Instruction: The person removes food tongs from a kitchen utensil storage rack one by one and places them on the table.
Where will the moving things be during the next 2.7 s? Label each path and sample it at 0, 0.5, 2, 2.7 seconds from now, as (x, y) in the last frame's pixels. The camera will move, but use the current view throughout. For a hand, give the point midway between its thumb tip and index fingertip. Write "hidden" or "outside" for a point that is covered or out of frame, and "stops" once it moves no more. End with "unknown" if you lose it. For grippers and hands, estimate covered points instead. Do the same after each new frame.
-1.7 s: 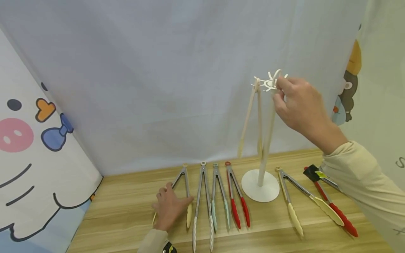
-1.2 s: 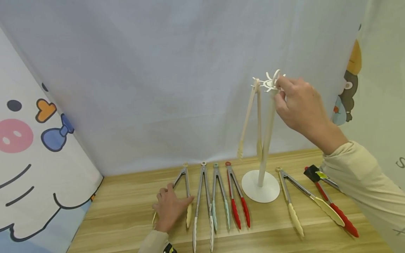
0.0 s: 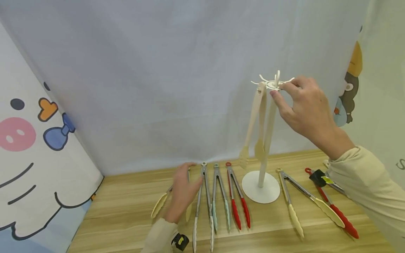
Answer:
beige plastic slotted tongs: (256, 126) (256, 126) (262, 130) (264, 135)
left hand: (198, 167) (214, 156) (254, 135) (257, 137)

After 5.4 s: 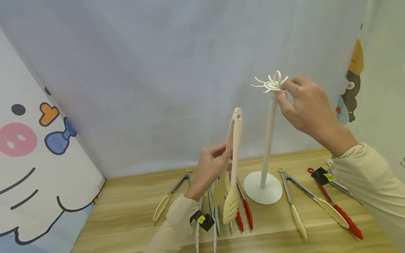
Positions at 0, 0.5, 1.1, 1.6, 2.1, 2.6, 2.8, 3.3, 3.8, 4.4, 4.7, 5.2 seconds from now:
beige plastic slotted tongs: (232, 165) (216, 167) (190, 171) (176, 176) (160, 182) (145, 192) (142, 194) (141, 199) (142, 203) (147, 206) stops
left hand: (231, 146) (214, 148) (188, 151) (174, 154) (158, 161) (145, 171) (141, 174) (140, 180) (143, 185) (146, 189) (144, 185) (144, 182)

